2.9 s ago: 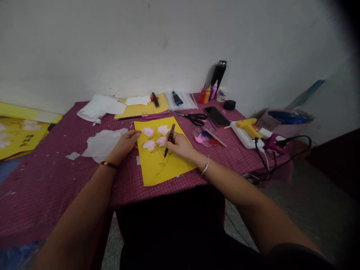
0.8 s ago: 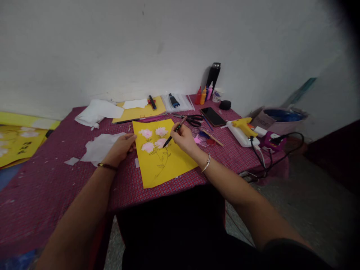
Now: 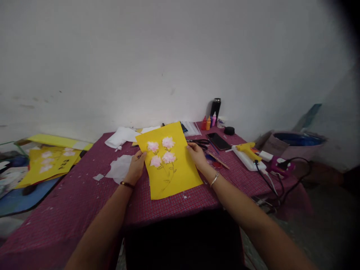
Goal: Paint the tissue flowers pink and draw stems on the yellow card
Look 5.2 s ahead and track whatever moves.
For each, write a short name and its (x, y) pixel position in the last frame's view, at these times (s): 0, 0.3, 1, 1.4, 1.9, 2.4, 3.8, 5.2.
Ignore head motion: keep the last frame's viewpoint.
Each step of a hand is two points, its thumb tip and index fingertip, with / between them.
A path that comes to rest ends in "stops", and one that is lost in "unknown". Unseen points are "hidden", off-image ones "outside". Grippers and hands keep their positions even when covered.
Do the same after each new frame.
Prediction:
left hand: (148, 150)/(149, 150) (149, 151)/(152, 151) (151, 152)/(153, 152) (150, 152)/(152, 152) (149, 151)/(151, 152) (150, 151)/(152, 152) (153, 152)/(155, 154) (153, 154)/(155, 154)

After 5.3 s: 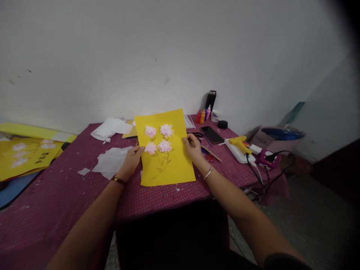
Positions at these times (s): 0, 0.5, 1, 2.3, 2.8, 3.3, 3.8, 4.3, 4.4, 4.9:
yellow card with pink tissue flowers: (165, 148) (166, 148) (152, 162) (143, 173) (143, 173) (143, 173) (145, 173) (143, 171) stops
black brush pen: (191, 140) (191, 141) (190, 138) (169, 183) (162, 208) (170, 211) (181, 139) (181, 141) stops
left hand: (145, 146)/(148, 147) (148, 147)/(149, 147) (137, 159)/(137, 160) (153, 196)/(154, 198) (137, 202)/(147, 196) (141, 210)/(149, 187) (161, 205)/(171, 192) (174, 197)/(177, 194) (162, 196)/(170, 196) (156, 207)/(164, 197)
right hand: (184, 138)/(185, 141) (183, 138)/(184, 140) (192, 130)/(186, 136) (157, 182)/(163, 184) (163, 202)/(156, 204) (159, 205)/(158, 212) (183, 146)/(178, 144) (159, 122)/(156, 123) (158, 122)/(157, 123) (165, 116)/(166, 114)

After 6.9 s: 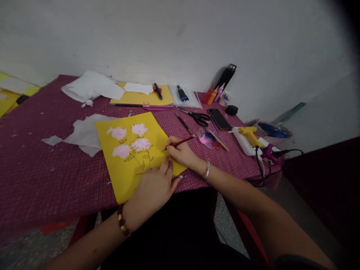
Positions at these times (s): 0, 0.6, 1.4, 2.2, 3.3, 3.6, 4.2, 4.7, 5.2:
red pencil: (180, 142) (181, 143) (182, 142) (182, 142) (183, 142) (183, 143) (190, 147) (186, 150) (187, 149)
left hand: (177, 177)/(172, 161) (177, 177)/(171, 161) (177, 177)/(171, 162) (178, 178)/(172, 162) (177, 178)/(171, 162) (178, 178)/(171, 162) (178, 181)/(173, 171) stops
right hand: (169, 148)/(169, 150) (170, 149)/(169, 150) (171, 147)/(171, 149) (171, 147)/(170, 149) (172, 148)/(171, 150) (172, 148)/(172, 150) (175, 150)/(175, 150) (174, 154)/(173, 155) (174, 154)/(174, 155)

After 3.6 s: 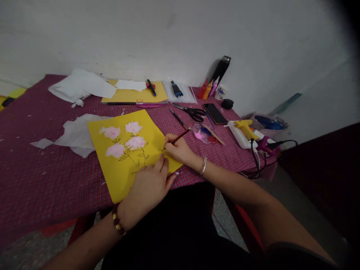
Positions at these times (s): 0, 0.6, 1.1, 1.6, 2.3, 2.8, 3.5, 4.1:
red pencil: (177, 139) (183, 143) (180, 146) (180, 145) (181, 145) (181, 145) (182, 145) (188, 150)
left hand: (173, 175)/(167, 159) (174, 178)/(169, 167) (173, 179)/(170, 167) (173, 178)/(170, 168) (173, 178)/(170, 167) (173, 178)/(169, 169) (173, 177)/(169, 169) (175, 189)/(173, 175)
right hand: (166, 145)/(167, 147) (169, 146)/(169, 147) (168, 151)/(168, 151) (168, 151)/(168, 152) (169, 151)/(169, 151) (169, 152)/(169, 152) (170, 151)/(171, 152) (175, 156)/(174, 157)

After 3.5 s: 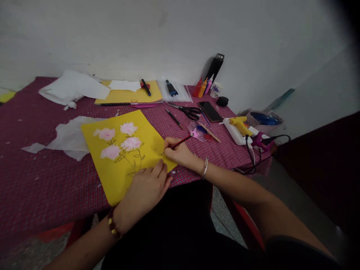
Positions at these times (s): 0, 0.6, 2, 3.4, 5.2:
red pencil: (178, 144) (184, 149) (183, 152) (178, 157) (175, 138)
left hand: (170, 177)/(166, 169) (172, 189)/(170, 175) (171, 188)/(173, 174) (93, 165)/(82, 149) unknown
right hand: (166, 151)/(167, 151) (171, 156)/(170, 157) (170, 159)/(170, 159) (172, 151)/(165, 149) (162, 131)/(156, 134)

